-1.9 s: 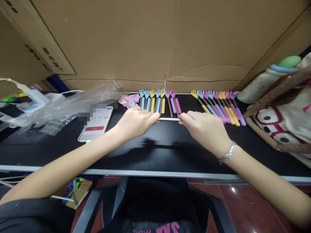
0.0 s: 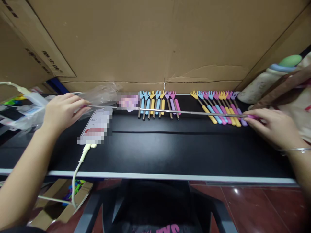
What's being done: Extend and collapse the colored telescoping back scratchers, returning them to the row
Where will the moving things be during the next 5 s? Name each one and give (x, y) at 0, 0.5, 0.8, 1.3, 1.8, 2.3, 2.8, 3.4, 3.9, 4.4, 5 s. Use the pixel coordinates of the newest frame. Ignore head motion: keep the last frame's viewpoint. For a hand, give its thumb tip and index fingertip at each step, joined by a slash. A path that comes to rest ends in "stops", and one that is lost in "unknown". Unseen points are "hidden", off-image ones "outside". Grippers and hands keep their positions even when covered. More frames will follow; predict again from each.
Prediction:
pink telescoping back scratcher: (166, 111) (165, 120) (164, 116) (165, 113) (166, 119) (170, 123) (172, 120) (168, 131) stops
left hand: (89, 107)/(88, 107) (81, 117)/(78, 108) (72, 104)/(66, 104) (80, 100)/(68, 102) (135, 112)/(131, 114) (146, 122)/(140, 120) (146, 126)/(144, 119) (144, 135)/(146, 129) (143, 135)/(146, 128) (141, 134)/(143, 125) (140, 130)/(141, 123)
right hand: (245, 120)/(244, 118) (251, 128)/(255, 119) (260, 112)/(271, 114) (261, 110)/(269, 113) (204, 118)/(199, 116) (200, 123)/(194, 124) (201, 121)/(196, 120) (190, 133)/(190, 132) (191, 134)/(190, 132) (197, 134)/(195, 130) (198, 135)/(196, 131)

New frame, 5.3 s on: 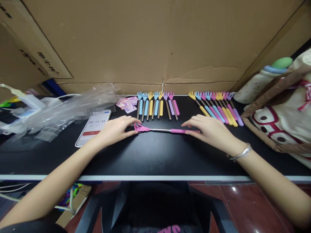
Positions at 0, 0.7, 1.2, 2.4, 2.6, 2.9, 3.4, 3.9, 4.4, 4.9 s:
pink telescoping back scratcher: (167, 131) (170, 128) (209, 86) (199, 109) stops
pink claw with metal rod: (173, 106) (173, 106) (173, 106) (173, 106) (173, 106) (173, 106) (173, 106) (173, 106) (180, 110) (181, 109)
pink handle sleeve: (176, 107) (176, 107) (176, 107) (176, 107) (176, 107) (176, 107) (176, 107) (176, 107) (184, 110) (187, 111)
right hand: (185, 132)/(184, 127) (176, 129)/(178, 129) (205, 91)/(207, 91) (196, 107)/(196, 106) (197, 109)/(196, 107) (197, 108)/(195, 107) (189, 110)/(186, 109) (178, 118)/(175, 112) (184, 115)/(189, 118) (187, 116)/(186, 109)

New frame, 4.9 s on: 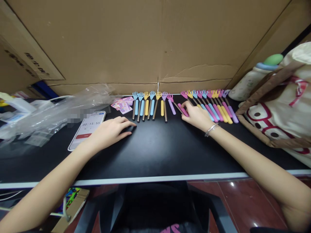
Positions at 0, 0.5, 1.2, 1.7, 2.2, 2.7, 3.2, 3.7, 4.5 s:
pink claw with metal rod: (177, 107) (185, 104) (153, 124) (154, 136) (154, 137) (154, 137) (145, 125) stops
pink handle sleeve: (183, 110) (187, 107) (171, 121) (173, 129) (189, 116) (188, 116) (186, 119) (185, 122) (185, 123)
left hand: (130, 131)/(134, 125) (131, 131)/(134, 126) (145, 124)/(148, 120) (141, 136)/(145, 135) (140, 137)/(144, 132) (147, 135)/(147, 133) (140, 125)/(145, 123) stops
right hand: (183, 114)/(182, 108) (188, 110)/(183, 106) (177, 126)/(170, 126) (173, 134)/(172, 135) (190, 118)/(191, 116) (186, 118)/(186, 117) (185, 122)/(182, 120) (184, 126)/(179, 124) (184, 127)/(179, 125)

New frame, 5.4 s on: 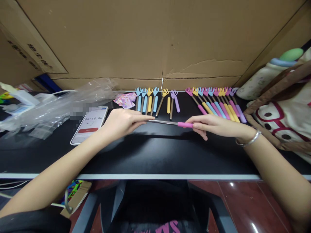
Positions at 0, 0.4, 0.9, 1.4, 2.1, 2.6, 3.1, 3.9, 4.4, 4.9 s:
pink claw with metal rod: (152, 120) (150, 119) (149, 118) (149, 117) (147, 114) stops
pink handle sleeve: (191, 126) (190, 125) (190, 121) (191, 117) (187, 113) (187, 117) (184, 116) (185, 118) (185, 119) (187, 116)
left hand: (146, 120)/(152, 118) (145, 119)/(150, 117) (144, 120)/(149, 117) (144, 119)/(149, 115) (142, 115)/(147, 111) (142, 115)/(148, 112) (142, 117)/(145, 114) (141, 116)/(144, 112) stops
right hand: (191, 125)/(187, 131) (187, 126)/(187, 131) (187, 125)/(182, 122) (188, 121)/(183, 117) (192, 109)/(190, 112) (190, 111)/(188, 117) (185, 116)/(187, 118) (186, 116)/(187, 122) (186, 114)/(189, 123) (192, 112)/(197, 119)

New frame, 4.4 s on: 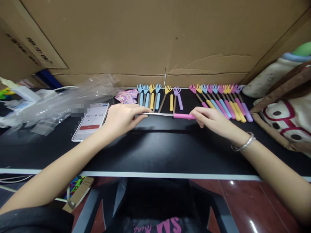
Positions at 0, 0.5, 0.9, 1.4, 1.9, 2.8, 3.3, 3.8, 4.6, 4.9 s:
pink handle sleeve: (189, 116) (191, 114) (190, 110) (189, 111) (190, 115) (188, 113) (186, 115) stops
right hand: (190, 112)/(193, 121) (196, 110)/(202, 117) (198, 108)/(200, 114) (200, 111)/(201, 115) (202, 111)/(204, 122) (196, 115)/(196, 116) (193, 114)/(195, 120) (191, 112)/(196, 124) (190, 116)/(192, 120) (190, 116)/(193, 124)

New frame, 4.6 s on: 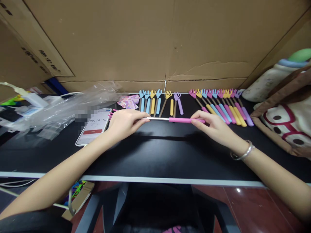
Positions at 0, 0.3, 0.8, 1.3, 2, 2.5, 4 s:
right hand: (190, 121)/(192, 125) (190, 121)/(193, 128) (189, 121)/(194, 133) (194, 125)/(194, 122) (192, 121)/(191, 125) (191, 119)/(185, 124) (195, 115)/(197, 125)

